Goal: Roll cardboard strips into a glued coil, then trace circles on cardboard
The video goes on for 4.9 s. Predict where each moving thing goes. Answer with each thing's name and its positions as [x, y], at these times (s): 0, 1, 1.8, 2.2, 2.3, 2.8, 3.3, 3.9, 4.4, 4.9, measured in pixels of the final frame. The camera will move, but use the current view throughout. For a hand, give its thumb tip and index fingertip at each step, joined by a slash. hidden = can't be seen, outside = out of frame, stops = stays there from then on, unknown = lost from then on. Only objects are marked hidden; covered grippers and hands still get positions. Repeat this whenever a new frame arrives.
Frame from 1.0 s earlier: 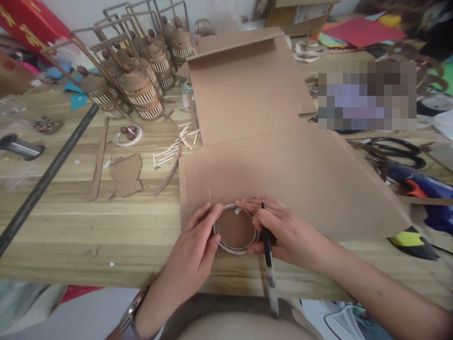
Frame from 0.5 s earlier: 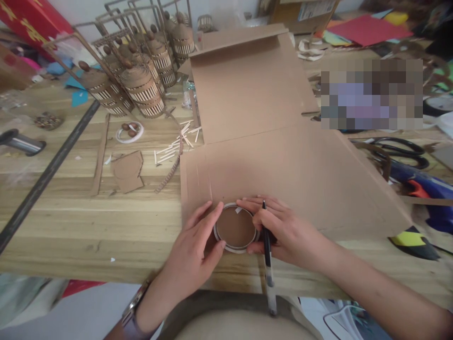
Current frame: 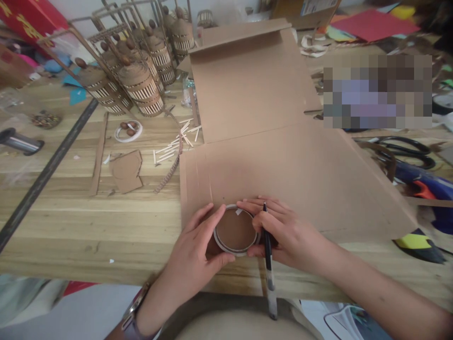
thin white tape roll: [236, 230] [236, 229] [215, 229] [207, 225] [210, 225] [237, 234] [240, 233] stops
black and clear pen: [269, 260] [272, 256] [280, 269] [318, 294] [334, 299] [280, 263] [277, 259] stops
left hand: [229, 251]/[224, 207] [236, 259]/[224, 205] [217, 245]/[203, 199] [211, 239]/[192, 200] [219, 244]/[199, 201] [229, 256]/[223, 205] [229, 253]/[226, 206] [229, 252]/[226, 207] [231, 255]/[224, 206] [228, 249]/[226, 207]
right hand: [246, 246]/[254, 235] [258, 216]/[262, 221] [254, 226]/[256, 226] [275, 255]/[268, 250] [276, 248]/[272, 248] [248, 268]/[252, 227] [248, 257]/[250, 229] [249, 256]/[249, 227] [249, 253]/[249, 227] [250, 252]/[248, 228]

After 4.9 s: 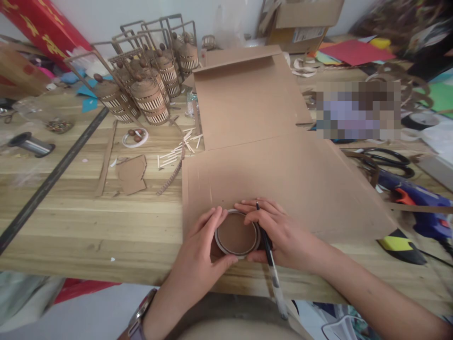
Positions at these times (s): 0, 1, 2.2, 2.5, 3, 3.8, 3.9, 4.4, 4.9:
black and clear pen: [271, 259] [335, 248] [266, 225] [268, 220] [270, 231] [272, 239] [272, 237] [290, 238] [276, 244]
left hand: [225, 250]/[224, 208] [232, 252]/[223, 205] [233, 253]/[221, 203] [232, 253]/[222, 203] [232, 253]/[222, 203] [231, 251]/[222, 204] [231, 251]/[222, 204] [231, 251]/[223, 203] [237, 250]/[223, 206]
right hand: [246, 253]/[244, 229] [276, 216]/[256, 207] [235, 233]/[241, 236] [237, 221]/[240, 225] [236, 224]/[239, 229] [235, 239]/[245, 245] [236, 238]/[245, 244] [251, 229]/[243, 222] [249, 250]/[244, 229]

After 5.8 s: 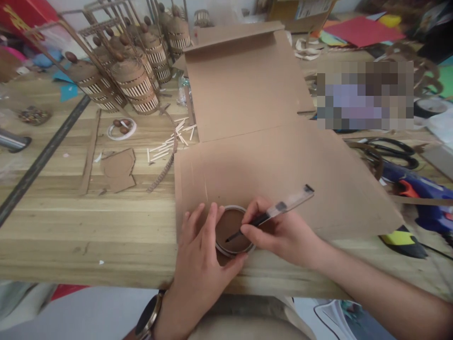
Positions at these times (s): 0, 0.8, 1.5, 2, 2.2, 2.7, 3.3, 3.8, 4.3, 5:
black and clear pen: [270, 214] [265, 220] [270, 211] [267, 209] [262, 209] [251, 203] [240, 199] [292, 189] [274, 229] [278, 236]
right hand: [241, 225]/[248, 226] [240, 228]/[245, 235] [247, 224]/[255, 230] [248, 226]/[254, 231] [248, 224]/[251, 231] [242, 222]/[248, 231] [242, 215]/[245, 223] [243, 202]/[252, 209] [244, 229]/[243, 233] [244, 225]/[242, 230]

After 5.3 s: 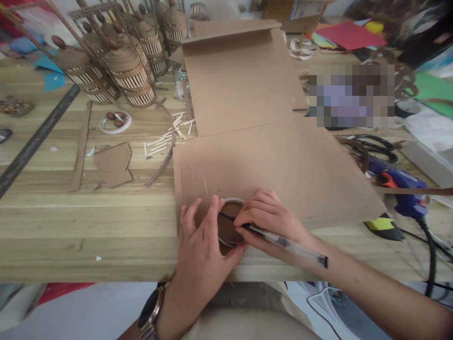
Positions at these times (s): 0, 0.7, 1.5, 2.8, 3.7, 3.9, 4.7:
black and clear pen: [271, 237] [280, 253] [320, 238] [254, 204] [272, 231] [289, 243] [272, 244]
right hand: [239, 221]/[238, 229] [251, 221]/[249, 230] [270, 222]/[269, 221] [240, 207]/[243, 214] [242, 227]/[236, 225] [255, 221]/[249, 221] [239, 235]/[235, 235]

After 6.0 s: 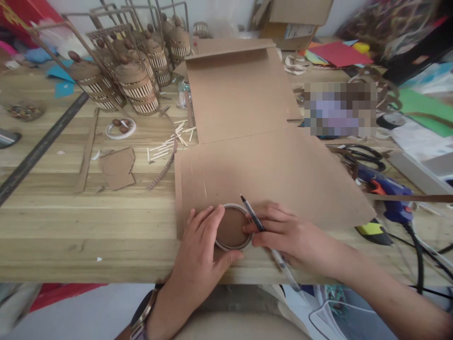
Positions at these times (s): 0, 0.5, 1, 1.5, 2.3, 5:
thin white tape roll: [233, 227] [260, 190] [287, 126] [275, 116] [271, 116] [268, 117]
black and clear pen: [269, 243] [299, 210] [308, 142] [282, 130] [282, 134] hidden
yellow and black utility knife: [373, 231] [373, 231] hidden hidden hidden [385, 197]
left hand: [236, 246]/[227, 209] [162, 211]/[164, 205] [159, 220]/[165, 208] [162, 197]/[168, 189] unknown
right hand: [261, 237]/[253, 246] [292, 210]/[281, 222] [298, 148]/[296, 153] [283, 136]/[274, 137] [276, 137]/[268, 137] [367, 231]/[343, 202]

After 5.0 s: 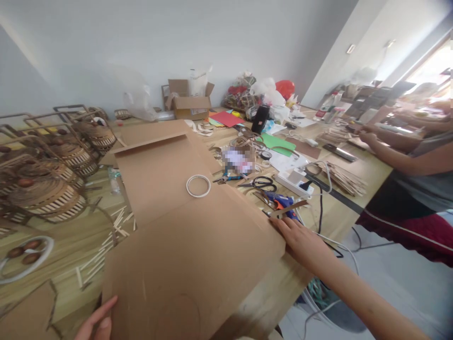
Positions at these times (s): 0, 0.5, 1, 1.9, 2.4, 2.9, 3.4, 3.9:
large flattened cardboard sheet: hidden [184, 212] [194, 211] [192, 212] [191, 214] stops
yellow and black utility knife: [277, 220] [294, 225] [237, 253] [191, 251] [181, 247] [170, 247] [168, 247] [165, 247]
right hand: [288, 238]/[269, 222] [305, 234]/[292, 218] [239, 255]/[229, 241] [179, 250]/[176, 231] [173, 247]/[167, 229] [172, 254]/[164, 231] [173, 257]/[164, 233] [169, 258]/[163, 233]

